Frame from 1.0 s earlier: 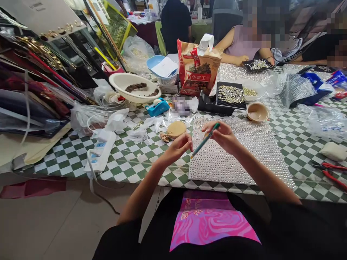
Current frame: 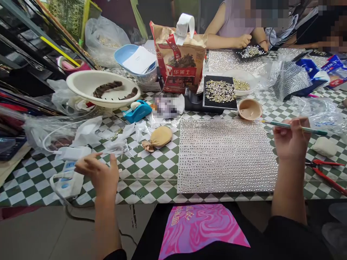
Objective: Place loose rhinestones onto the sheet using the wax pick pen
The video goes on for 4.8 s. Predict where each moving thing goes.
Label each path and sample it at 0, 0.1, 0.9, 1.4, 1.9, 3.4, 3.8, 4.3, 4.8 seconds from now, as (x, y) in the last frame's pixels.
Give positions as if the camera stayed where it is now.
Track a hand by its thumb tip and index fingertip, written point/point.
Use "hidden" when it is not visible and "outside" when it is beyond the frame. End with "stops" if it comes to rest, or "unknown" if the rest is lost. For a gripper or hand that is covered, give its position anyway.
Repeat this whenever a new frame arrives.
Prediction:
green wax pick pen: (296, 128) (298, 123) (265, 67) (244, 82) (241, 84) (256, 90) (262, 110) (245, 109) (248, 111)
left hand: (123, 146)/(112, 139) (145, 143)/(143, 141) (244, 183)/(255, 179) (245, 184)/(254, 177) (246, 184)/(254, 177) (247, 186)/(256, 181) (241, 130)/(246, 132) (195, 102)/(199, 101) (194, 105)/(200, 106)
right hand: (290, 119)/(291, 127) (291, 113)/(290, 121) (246, 71)/(247, 73) (229, 84)/(233, 88) (229, 88)/(231, 90) (241, 90)/(241, 91) (252, 101)/(256, 101) (234, 100)/(230, 98) (233, 106)/(239, 105)

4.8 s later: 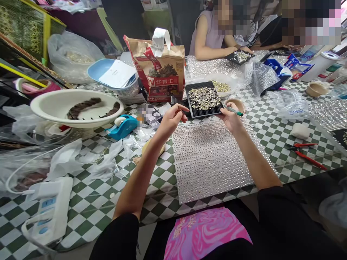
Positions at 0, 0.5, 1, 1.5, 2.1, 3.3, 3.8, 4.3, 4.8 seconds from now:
green wax pick pen: (233, 110) (252, 127) (246, 142) (237, 139) (230, 138) (231, 131) (228, 135) (227, 133) (225, 130)
black ridged tray of rhinestones: (204, 100) (209, 129) (209, 158) (206, 157) (203, 153) stops
left hand: (182, 113)/(188, 112) (176, 119)/(176, 121) (183, 161)/(181, 164) (183, 169)/(182, 169) (185, 164)/(181, 164) (243, 191)/(243, 189) (241, 194)/(250, 192) (243, 194)/(251, 193) (245, 194)/(252, 191)
right hand: (219, 108)/(224, 106) (236, 129)/(242, 125) (230, 146)/(235, 143) (224, 140)/(228, 138) (219, 134)/(223, 134) (220, 129)/(216, 130) (215, 135)/(213, 131) (216, 131)/(220, 137) (216, 130)/(217, 129)

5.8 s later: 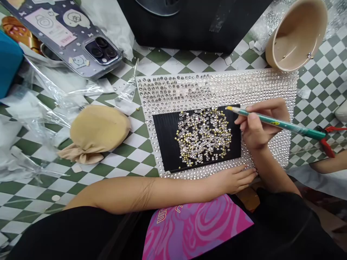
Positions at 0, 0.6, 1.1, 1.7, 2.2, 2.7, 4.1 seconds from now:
green wax pick pen: (274, 121) (264, 104) (269, 106) (262, 128) (272, 105) (265, 107) (262, 113)
right hand: (247, 113)/(247, 113) (237, 97)/(238, 99) (245, 99)/(247, 95) (229, 123)/(230, 122) (249, 94)/(245, 96) (239, 99)/(238, 99) (235, 104)/(235, 101)

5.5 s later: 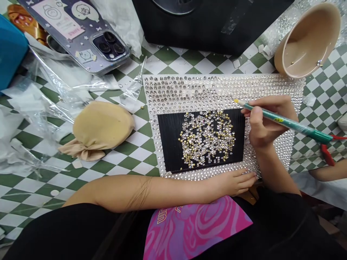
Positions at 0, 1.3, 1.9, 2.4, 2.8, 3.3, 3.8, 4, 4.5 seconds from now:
green wax pick pen: (282, 121) (261, 127) (271, 105) (267, 106) (262, 125) (261, 128) (270, 112) (262, 108) (267, 127)
left hand: (245, 189)/(253, 184) (239, 188)/(246, 183) (240, 187)/(246, 183) (237, 189)/(251, 183) (226, 196)/(233, 190) (222, 195)/(226, 191) stops
right hand: (251, 107)/(249, 105) (235, 122)/(229, 123) (246, 98)/(239, 96) (244, 98)/(236, 97) (236, 120)/(229, 121) (231, 123)/(223, 123) (238, 102)/(232, 99) (233, 101)/(227, 98) (232, 120)/(223, 121)

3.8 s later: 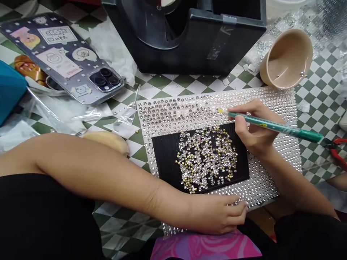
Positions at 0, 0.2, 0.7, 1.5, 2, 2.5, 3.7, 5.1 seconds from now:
green wax pick pen: (269, 125) (260, 122) (269, 142) (261, 124) (261, 129) (268, 133) (275, 131) (281, 136)
right hand: (234, 117)/(228, 115) (229, 116)/(222, 115) (231, 136)/(222, 138) (230, 117)/(225, 112) (229, 126)/(222, 122) (232, 129)/(224, 128) (236, 128)/(230, 132) (237, 125)/(230, 127)

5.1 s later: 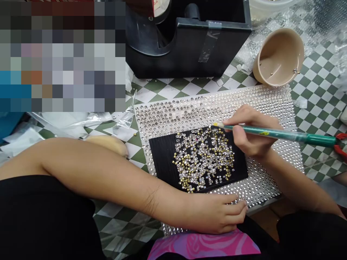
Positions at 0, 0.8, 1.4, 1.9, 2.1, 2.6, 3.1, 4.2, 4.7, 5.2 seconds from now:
green wax pick pen: (272, 133) (282, 118) (275, 114) (272, 114) (281, 120) (273, 143) (278, 120) (271, 144) (273, 143) (288, 124)
right hand: (231, 124)/(223, 126) (241, 112)/(234, 115) (238, 108)/(233, 111) (237, 108)/(231, 111) (241, 113)/(234, 114) (232, 134)/(227, 142) (243, 112)/(235, 114) (231, 135)/(225, 143) (232, 134)/(226, 141) (248, 112)/(238, 113)

